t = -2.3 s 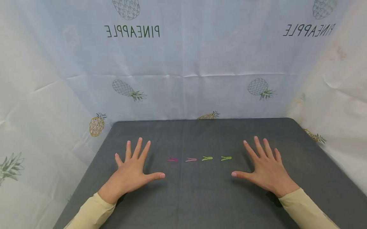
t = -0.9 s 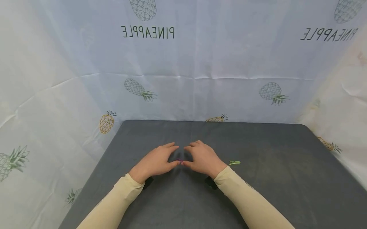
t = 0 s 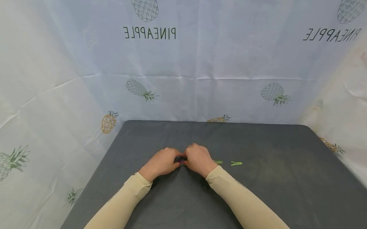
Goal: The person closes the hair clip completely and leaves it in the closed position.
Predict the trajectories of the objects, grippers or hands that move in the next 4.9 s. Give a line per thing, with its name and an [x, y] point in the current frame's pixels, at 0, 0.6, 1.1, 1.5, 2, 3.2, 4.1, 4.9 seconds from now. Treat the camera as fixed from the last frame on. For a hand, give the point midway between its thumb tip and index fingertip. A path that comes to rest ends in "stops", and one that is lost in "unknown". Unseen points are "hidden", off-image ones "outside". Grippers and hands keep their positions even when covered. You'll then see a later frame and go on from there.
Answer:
magenta hair clip: [182, 161] [182, 161] [182, 159] [183, 157] [183, 155] stops
left hand: [182, 164] [181, 165] [181, 163] [183, 161] [182, 158] stops
right hand: [182, 164] [183, 162] [184, 161] [185, 159] [185, 158] stops

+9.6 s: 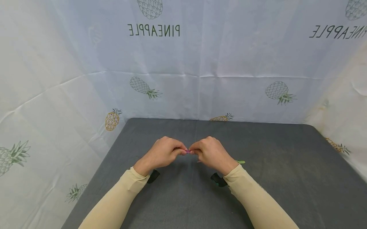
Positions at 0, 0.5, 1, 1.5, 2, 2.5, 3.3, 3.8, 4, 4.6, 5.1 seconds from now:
magenta hair clip: [188, 151] [188, 152] [188, 151] [188, 151] [187, 151] [187, 152] [185, 159] [184, 160] [185, 160] hidden hidden
left hand: [186, 155] [186, 155] [186, 155] [186, 155] [187, 155] [187, 156] [184, 162] [184, 162] [184, 162] [203, 161] [203, 163]
right hand: [189, 154] [189, 154] [189, 154] [189, 155] [190, 155] [189, 156] [194, 156] [200, 160] [202, 160] [206, 160] [205, 163]

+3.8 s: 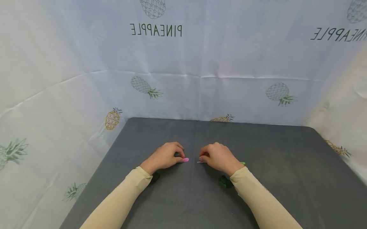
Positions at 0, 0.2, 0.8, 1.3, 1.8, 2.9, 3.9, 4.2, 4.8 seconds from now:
light pink hair clip: [201, 162] [201, 162] [206, 160] [205, 161] [205, 161] [206, 154] stops
left hand: [184, 162] [185, 162] [204, 162] [203, 163] [203, 164] [205, 157] stops
right hand: [200, 160] [202, 160] [206, 160] [205, 163] [207, 163] [207, 157] stops

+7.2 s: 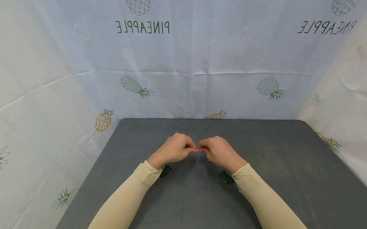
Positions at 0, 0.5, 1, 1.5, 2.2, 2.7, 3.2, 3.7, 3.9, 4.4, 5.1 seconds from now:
light pink hair clip: [197, 150] [197, 151] [197, 151] [197, 151] [196, 152] [197, 152] [198, 157] [199, 161] [198, 160] [202, 160] hidden
left hand: [196, 153] [196, 153] [196, 154] [195, 154] [196, 154] [197, 155] [197, 159] [197, 163] [197, 163] [203, 161] [215, 163]
right hand: [199, 153] [198, 154] [199, 154] [199, 154] [198, 155] [198, 155] [199, 156] [204, 156] [207, 157] [214, 157] [216, 159]

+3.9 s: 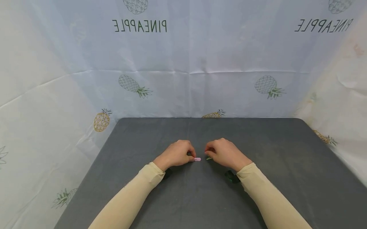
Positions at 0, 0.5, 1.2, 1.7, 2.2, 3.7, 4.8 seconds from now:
light green hair clip: [210, 158] [212, 158] [212, 156] [212, 156] [213, 154] [215, 149] [215, 149]
left hand: [195, 162] [201, 159] [213, 162] [213, 162] [213, 159] [212, 152] [212, 151]
right hand: [206, 156] [212, 156] [214, 158] [215, 159] [217, 156] [217, 152] [218, 151]

